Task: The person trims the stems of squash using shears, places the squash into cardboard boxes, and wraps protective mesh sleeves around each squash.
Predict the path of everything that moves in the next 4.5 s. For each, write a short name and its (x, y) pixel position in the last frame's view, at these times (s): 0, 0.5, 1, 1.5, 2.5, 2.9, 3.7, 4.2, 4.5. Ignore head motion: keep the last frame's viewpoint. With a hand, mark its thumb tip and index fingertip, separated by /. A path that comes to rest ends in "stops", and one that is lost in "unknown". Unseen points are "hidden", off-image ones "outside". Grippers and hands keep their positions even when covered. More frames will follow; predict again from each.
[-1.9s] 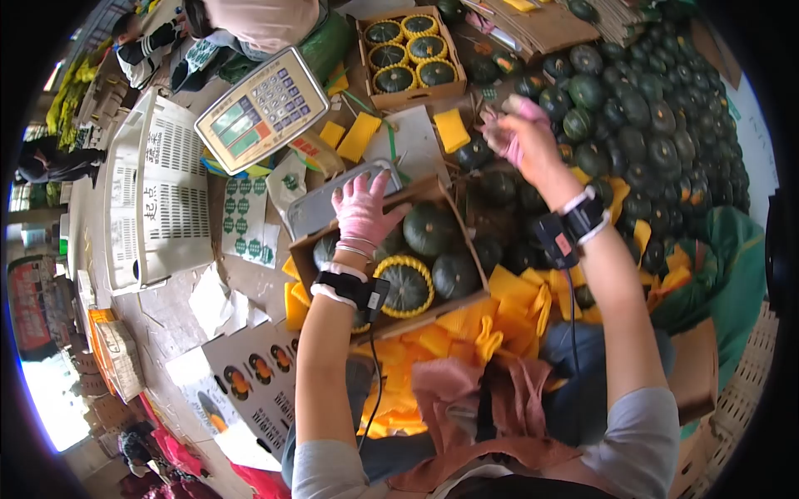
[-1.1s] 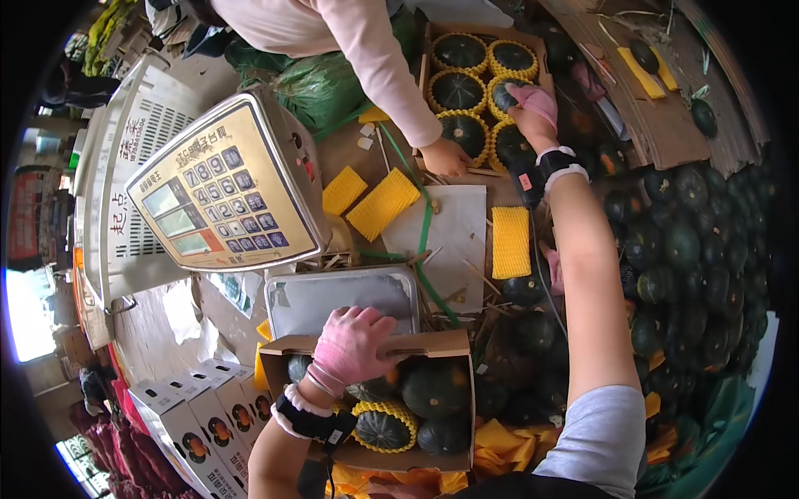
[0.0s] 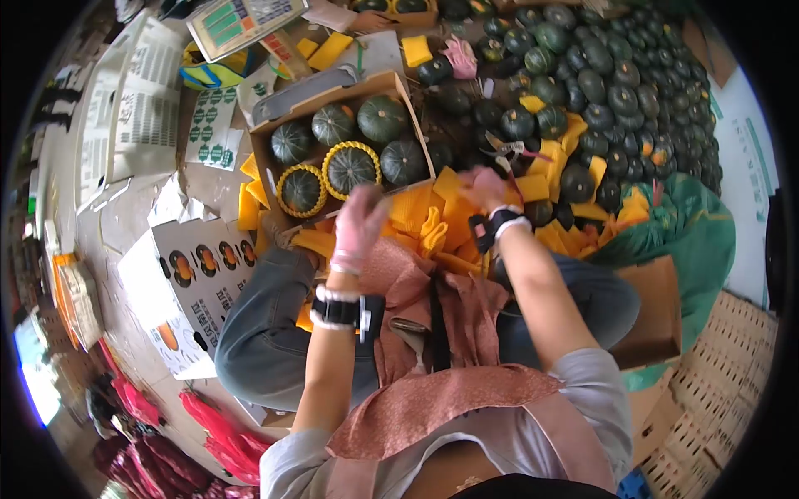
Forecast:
yellow foam mesh sleeve: hidden (438, 248) (421, 286) (416, 246) (419, 214) (434, 216) (431, 309) (428, 311) (387, 183)
left hand: (390, 202)/(380, 188) (436, 243)/(436, 247) (412, 271)/(421, 262) (416, 263)/(404, 239) (382, 202)/(393, 184) (419, 212)/(410, 201) (392, 300)/(409, 275) (397, 274)/(443, 291) (382, 165)/(377, 170)
right hand: (464, 191)/(463, 177) (460, 264)/(471, 265) (425, 267)/(434, 257) (425, 247)/(430, 237) (435, 211)/(431, 182) (423, 200)/(426, 167) (442, 266)/(422, 232) (482, 272)/(452, 261) (414, 175)/(411, 176)

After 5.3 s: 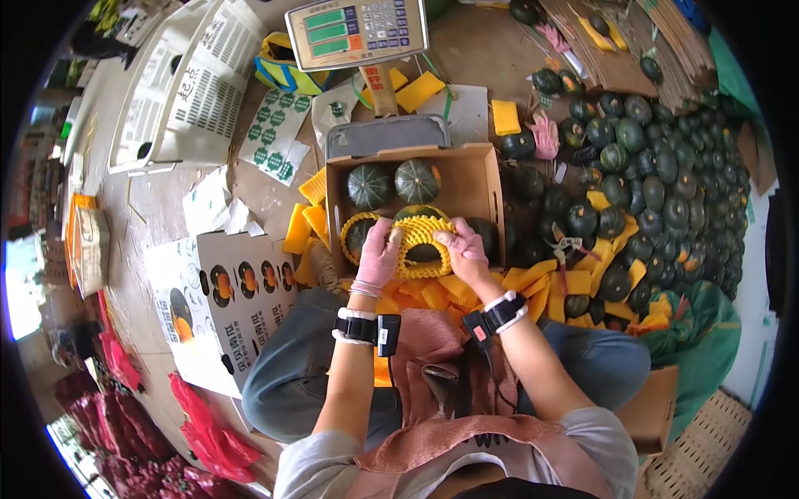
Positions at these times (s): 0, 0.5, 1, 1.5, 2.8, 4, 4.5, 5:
dark green squash: (422, 247) (424, 228) (424, 228) (458, 195) (462, 188) stops
yellow foam mesh sleeve: (422, 240) (424, 219) (424, 226) (448, 190) (462, 190) stops
yellow foam mesh sleeve: hidden hidden hidden hidden (537, 279) (483, 396) (475, 396) (451, 326)
left hand: (400, 230)/(397, 224) (392, 205)/(392, 206) (410, 231)/(407, 209) (390, 211)/(415, 189) (485, 310)/(477, 299) (465, 403)/(471, 393) (461, 407)/(457, 398) (434, 326)/(437, 313)
right hand: (437, 237)/(439, 233) (443, 190)/(437, 186) (438, 225)/(444, 212) (438, 214)/(465, 172) (539, 274)/(543, 264) (497, 382)/(495, 356) (481, 374)/(477, 354) (486, 299)/(476, 297)

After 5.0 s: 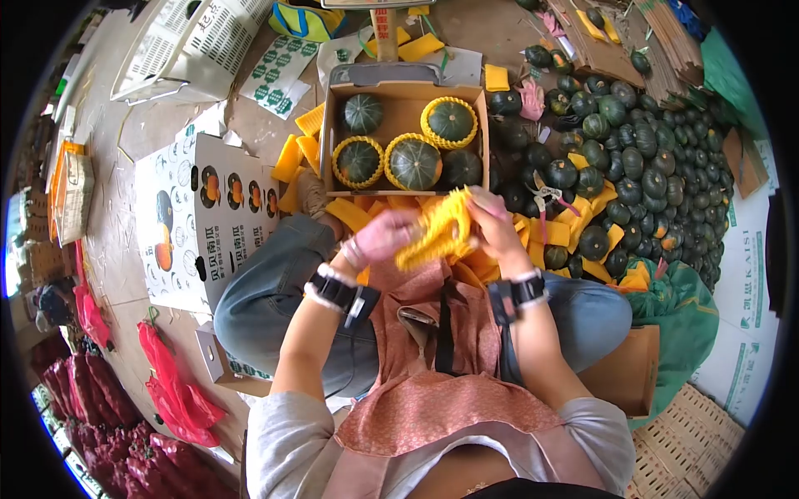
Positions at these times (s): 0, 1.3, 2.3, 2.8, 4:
green squash with orange patch: (415, 163) (416, 155) (397, 93) (408, 104) (413, 115)
dark green squash: (363, 114) (363, 114) (357, 106) (361, 116) (426, 169)
yellow foam mesh sleeve: (437, 231) (415, 152) (390, 94) (403, 104) (413, 118)
left hand: (420, 230)/(423, 221) (419, 179)/(410, 131) (373, 117)/(368, 89) (378, 133)/(367, 97) (486, 242)/(472, 242)
right hand: (473, 202)/(462, 200) (424, 155)/(433, 137) (382, 114)/(405, 75) (388, 107)/(401, 94) (498, 229)/(506, 220)

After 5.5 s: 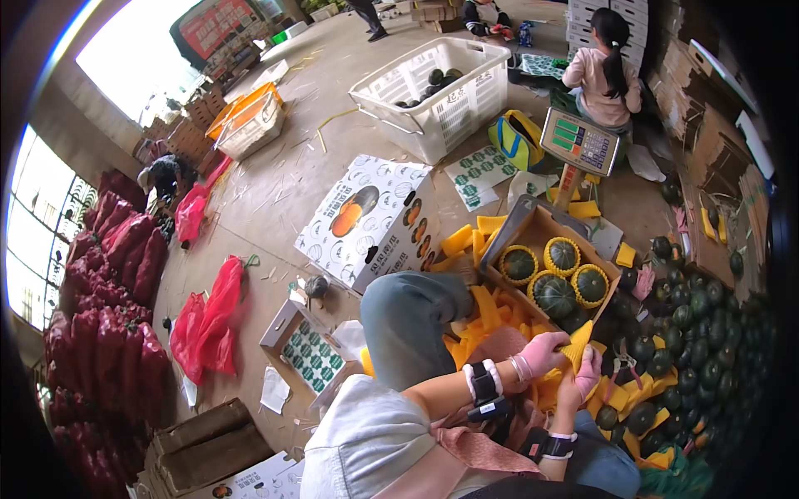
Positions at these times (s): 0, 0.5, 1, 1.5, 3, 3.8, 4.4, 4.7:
dark green squash: (554, 296) (554, 296) (554, 296) (554, 296) (548, 296) (564, 270) (536, 227) (533, 231)
yellow foam mesh sleeve: (578, 347) (571, 359) (565, 364) (527, 380) (547, 296) (562, 268) (531, 224) (530, 228)
left hand: (566, 356)/(570, 346) (562, 350)/(570, 349) (565, 359)/(562, 349) (516, 358)/(526, 366) (541, 267)/(535, 263) (538, 256)/(546, 264) (515, 250)/(510, 251) (512, 247)/(507, 252)
right hand: (577, 357)/(587, 343) (580, 376)/(591, 348) (563, 369)/(579, 345) (549, 390)/(549, 367) (574, 280)/(573, 282) (549, 274)/(582, 254) (523, 238)/(541, 212) (521, 240)/(534, 218)

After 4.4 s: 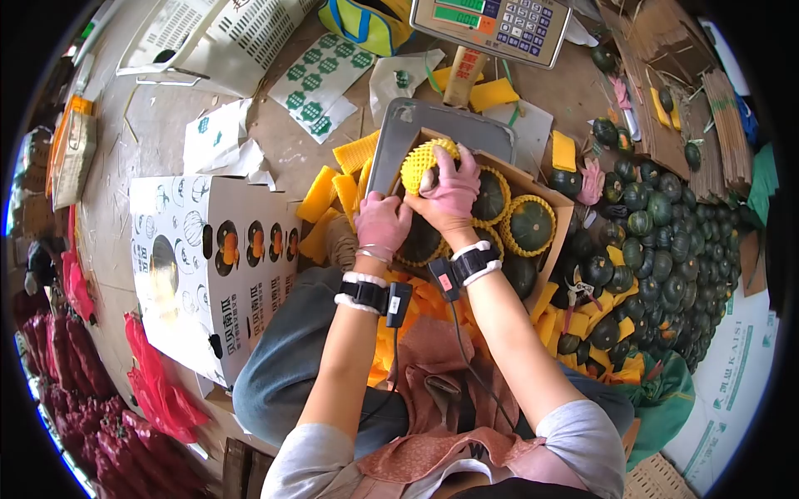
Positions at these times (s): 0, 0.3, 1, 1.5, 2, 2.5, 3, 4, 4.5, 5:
dark green squash: (517, 274) (517, 274) (517, 274) (517, 274) (517, 274) (517, 274) (517, 274) (495, 269) (482, 265) (475, 257)
yellow foam mesh sleeve: (423, 165) (422, 169) (435, 181) stops
yellow foam mesh sleeve: hidden hidden (324, 161) (518, 392) (525, 406) (518, 410) (478, 431) (525, 285) (485, 257) (476, 258)
left hand: (407, 206)/(399, 205) (400, 201)/(394, 204) (346, 173)/(340, 177) (522, 406)/(524, 390) (521, 424)/(531, 412) (513, 407)/(509, 406) (497, 418)/(502, 405) (531, 261)/(531, 260) (472, 236)/(468, 232) (450, 223)/(444, 212)
right hand: (415, 191)/(438, 146) (412, 196)/(427, 154) (456, 294)/(471, 267) (520, 393)/(526, 397) (534, 394)/(545, 379) (516, 404)/(529, 384) (490, 431)/(486, 422) (532, 282)/(534, 285) (504, 247)/(510, 262) (513, 246)/(513, 255)

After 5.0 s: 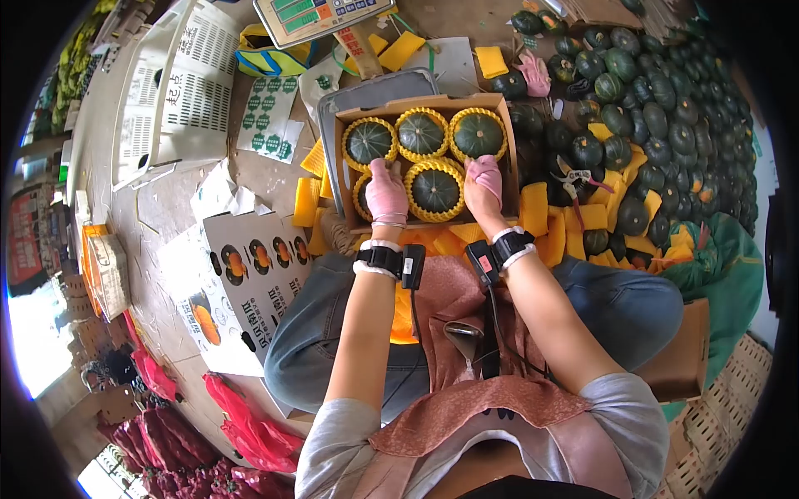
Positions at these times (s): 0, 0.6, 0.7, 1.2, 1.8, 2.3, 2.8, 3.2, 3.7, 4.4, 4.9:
dark green squash: (434, 190) (432, 189) (432, 189) (432, 189) (490, 221) (537, 212) (494, 187) (483, 180) (483, 182) (484, 194) (484, 194)
yellow foam mesh sleeve: (434, 190) (431, 186) (430, 186) (432, 189) (488, 219) (533, 211) (491, 192) (480, 183) (481, 181) (485, 198) (485, 198)
left hand: (397, 172)/(387, 165) (433, 219)/(420, 165) (432, 219)/(418, 165) (430, 219)/(415, 165) (470, 233)/(470, 200) (526, 263)/(508, 210) (460, 200)/(452, 166) (456, 204)/(447, 170) (459, 205)/(443, 169) (535, 287)/(528, 267) (509, 289)/(512, 277)
right hand: (463, 164)/(468, 171) (453, 198)/(446, 171) (455, 195)/(446, 169) (457, 191)/(449, 168) (523, 223)/(526, 213) (527, 222)/(539, 183) (483, 198)/(490, 169) (468, 194)/(488, 158) (481, 201)/(491, 163) (505, 271)/(511, 237) (500, 228)/(528, 209)

